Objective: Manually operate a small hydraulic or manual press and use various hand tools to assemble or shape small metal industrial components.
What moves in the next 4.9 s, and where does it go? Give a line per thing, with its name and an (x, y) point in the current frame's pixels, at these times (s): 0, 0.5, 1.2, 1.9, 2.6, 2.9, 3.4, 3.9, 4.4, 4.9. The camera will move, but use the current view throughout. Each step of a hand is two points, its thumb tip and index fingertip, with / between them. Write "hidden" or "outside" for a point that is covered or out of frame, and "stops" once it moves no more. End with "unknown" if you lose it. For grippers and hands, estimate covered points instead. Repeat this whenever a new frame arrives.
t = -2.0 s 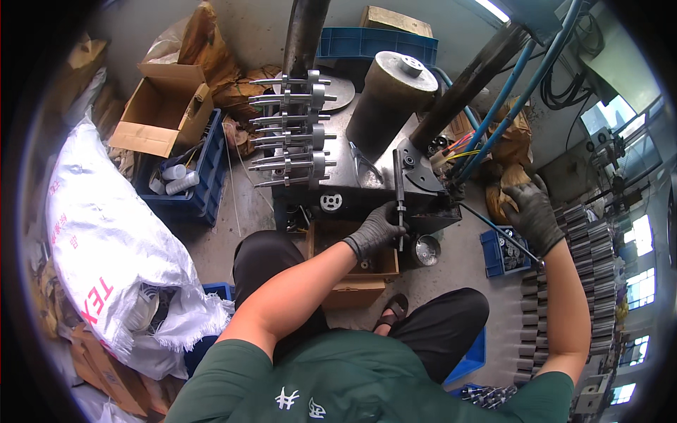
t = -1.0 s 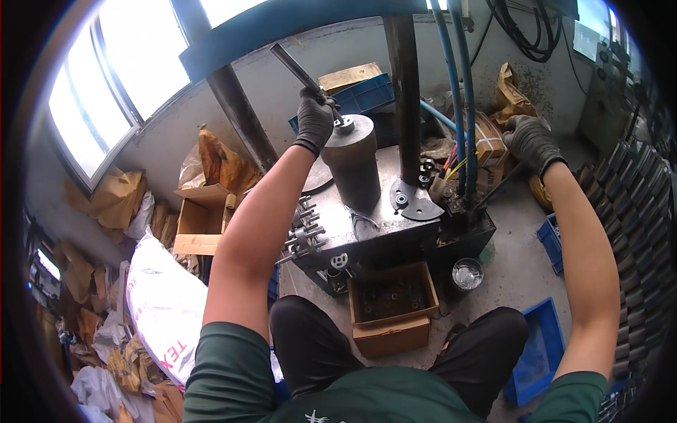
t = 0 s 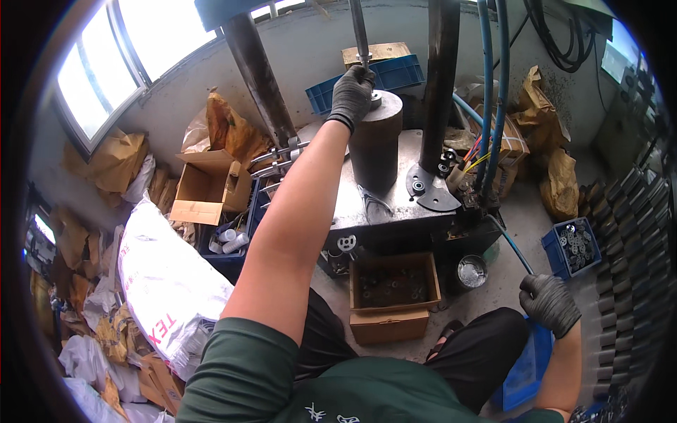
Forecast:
press control lever with ball knob: (513, 245) (512, 248) (513, 246) (528, 224) (517, 242) (517, 249) (517, 242) (516, 242) (516, 242) (526, 233)
dark steel pressing sleeve: (359, 25) (367, 29) (371, 47) (370, 55) (366, 53) (368, 53) (366, 50) (366, 53) (368, 57) hidden
steel shaft with bearing: (366, 69) (373, 70) (375, 77) (372, 76) (371, 83) (372, 84) (372, 85) (373, 86) (373, 87) hidden
right hand: (527, 293)/(528, 287) (526, 298)/(531, 298) (534, 290)/(534, 285) (562, 210)/(556, 195) (538, 284)/(536, 274) (534, 302)/(532, 298) (541, 285)/(536, 273) (538, 289)/(534, 279) (538, 289)/(533, 280) (560, 235)/(558, 222)

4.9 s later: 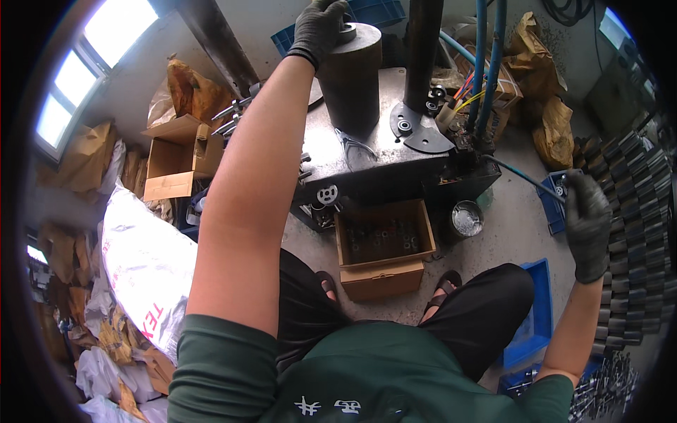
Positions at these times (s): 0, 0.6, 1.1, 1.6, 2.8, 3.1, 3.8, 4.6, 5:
press control lever with ball knob: (526, 177) (524, 117) (529, 126) (516, 172) (532, 178) stops
dark steel pressing sleeve: hidden hidden (394, 114) (380, 151) stops
steel shaft with bearing: hidden hidden (404, 182) (402, 194) (246, 133) stops
round perforated metal disc: (346, 33) (381, 120) (406, 202) (405, 205) (264, 123) stops
left hand: (334, 2)/outside (343, 15)/(345, 1) (405, 166)/(417, 175) (393, 170)/(404, 178) (238, 143)/(239, 131) (232, 165)/(229, 152) (253, 269)/(251, 266) (288, 328)/(271, 322) (269, 322)/(273, 322)
right hand: (570, 183)/(567, 169) (530, 64)/(554, 55) (555, 63)/(557, 58) (540, 215)/(534, 203) (433, 240)/(430, 233) (437, 237)/(434, 229) (457, 219)/(451, 212) (466, 239)/(465, 232) (455, 242)/(454, 233)

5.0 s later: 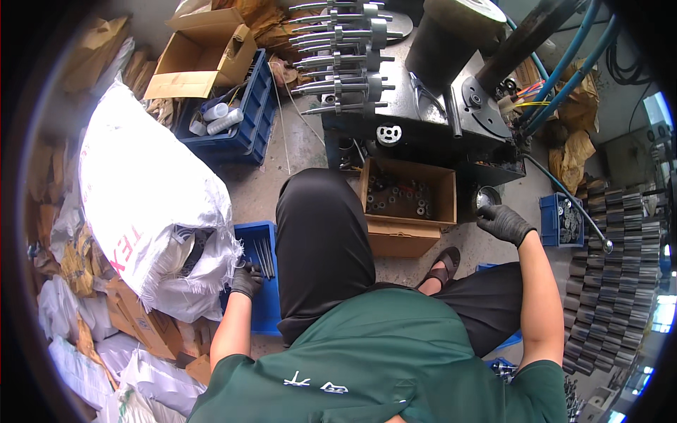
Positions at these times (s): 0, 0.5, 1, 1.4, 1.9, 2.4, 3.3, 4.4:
steel shaft: (243, 269) (266, 87) (462, 139) (437, 136) (443, 151) (450, 153) (446, 179) (450, 155)
left hand: (245, 263)/(249, 264) (312, 117)/(315, 89) (457, 170)/(455, 157) (436, 160)/(431, 149) (435, 180)/(433, 163) (452, 185)/(453, 168) (438, 207)/(441, 197) (446, 174)/(448, 155)
right hand: (479, 222)/(477, 214) (459, 213)/(456, 204) (421, 204)/(414, 193) (383, 206)/(375, 195) (379, 211)/(369, 196) (432, 191)/(426, 179) (466, 158)/(463, 143) (440, 151)/(422, 148)

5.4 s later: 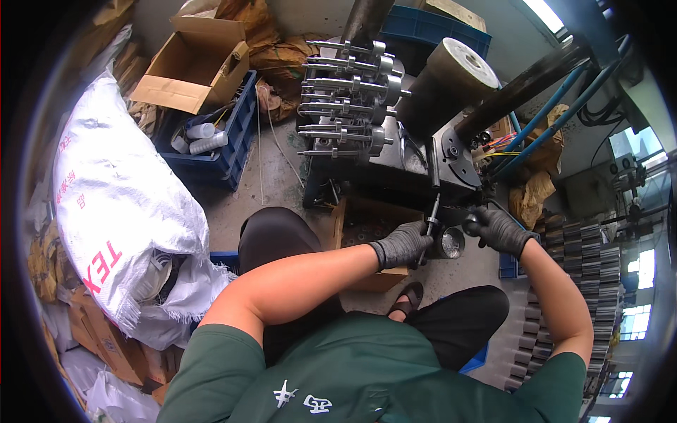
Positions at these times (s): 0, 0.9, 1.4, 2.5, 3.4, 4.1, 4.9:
press control lever with ball knob: (506, 213) (506, 213) (506, 213) (560, 222) (556, 219) (518, 242) (518, 241)
dark steel pressing sleeve: (434, 164) (429, 160) (432, 160) (413, 2) outside outside outside
steel shaft: (429, 227) (428, 202) (427, 201) (470, 73) (468, 32) stops
round perforated metal disc: (472, 223) (469, 57) (473, 59) stops
small ring bearing: (432, 221) (429, 188) (429, 189) (466, 61) (473, 24) (471, 25) hidden
left hand: (432, 238)/(432, 236) (434, 207)/(433, 212) (433, 208)/(430, 205) (481, 80)/(472, 56) (475, 33)/(477, 20) (474, 38)/(467, 37) (479, 40)/(471, 35)
right hand: (466, 227)/(468, 223) (473, 61)/(481, 55) (469, 58)/(472, 56) (584, 193)/(593, 183) (577, 185)/(582, 178) (517, 287)/(519, 291) (523, 282)/(525, 288)

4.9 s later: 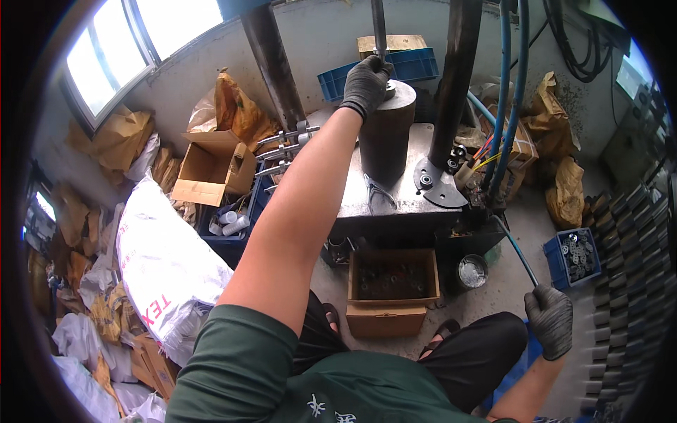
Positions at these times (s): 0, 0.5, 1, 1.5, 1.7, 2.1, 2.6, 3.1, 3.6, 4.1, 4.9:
press control lever with ball knob: (518, 250) (520, 239) (533, 211) (517, 251) (518, 251) (518, 239) (520, 247) (520, 246) (519, 239) (535, 186) (521, 224)
dark steel pressing sleeve: (379, 23) (380, 35) (377, 42) (379, 44) (382, 46) (379, 44) (377, 41) (380, 43) (380, 46) (378, 41) (396, 196)
steel shaft: (383, 66) (384, 71) (379, 70) (381, 73) (383, 73) (381, 74) (380, 74) (383, 75) (383, 75) (381, 76) (405, 260)
round perforated metal disc: (388, 91) (388, 91) (388, 91) (388, 91) (388, 91) (388, 91) (388, 91) (388, 91) (388, 91) (386, 90) (407, 286)
left hand: (390, 66)/(385, 65) (390, 68)/(388, 67) (368, 55)/(370, 57) (384, 55)/(383, 67) (388, 56)/(387, 69) (386, 58)/(386, 67) (386, 59)/(385, 69) (387, 62)/(384, 71) (386, 62)/(385, 66) (389, 61)/(390, 62) (410, 219)/(418, 237)
right hand: (532, 296)/(537, 301) (546, 269)/(548, 261) (569, 175)/(567, 155) (524, 304)/(531, 307) (527, 302)/(534, 305) (542, 286)/(540, 267) (537, 297)/(534, 287) (536, 297)/(533, 288) (548, 270)/(546, 262) (561, 113)/(562, 109) (559, 198)/(557, 193)

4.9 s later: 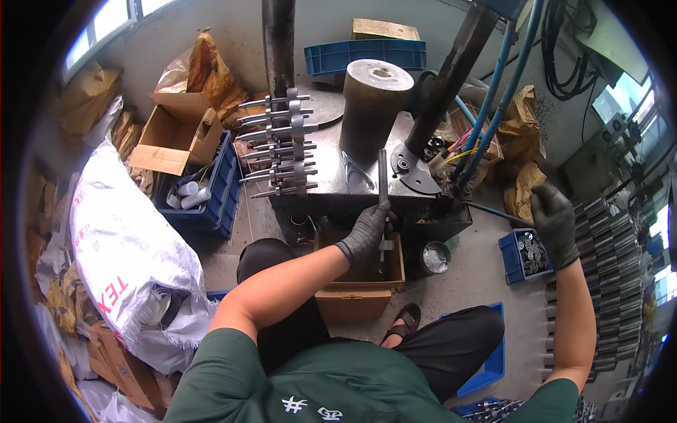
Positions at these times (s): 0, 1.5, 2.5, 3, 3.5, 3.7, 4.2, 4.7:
press control lever with ball knob: (504, 215) (487, 226) stops
dark steel pressing sleeve: (383, 177) (370, 180) stops
steel shaft: (382, 241) (353, 209) (280, 157) stops
round perforated metal disc: (382, 268) (358, 219) (299, 156) stops
small ring bearing: (385, 245) hidden (272, 158) stops
round metal tin of small clips: (436, 257) (436, 257) (436, 257) (439, 259) (413, 253) (428, 241) (406, 236) (396, 229)
left hand: (388, 201)/(394, 219) (363, 226)/(364, 207) (281, 199)/(277, 173) (364, 277)/(376, 263) (350, 259)/(351, 247) (376, 239)/(377, 240) (379, 231)/(394, 243) (369, 228)/(383, 235)
right hand: (536, 197)/(535, 192) (389, 243)/(372, 253) (373, 272)/(372, 271) (453, 258)/(450, 269) (416, 258)/(418, 260) (432, 249)/(436, 246) (412, 251)/(416, 240) (398, 245)/(405, 230)

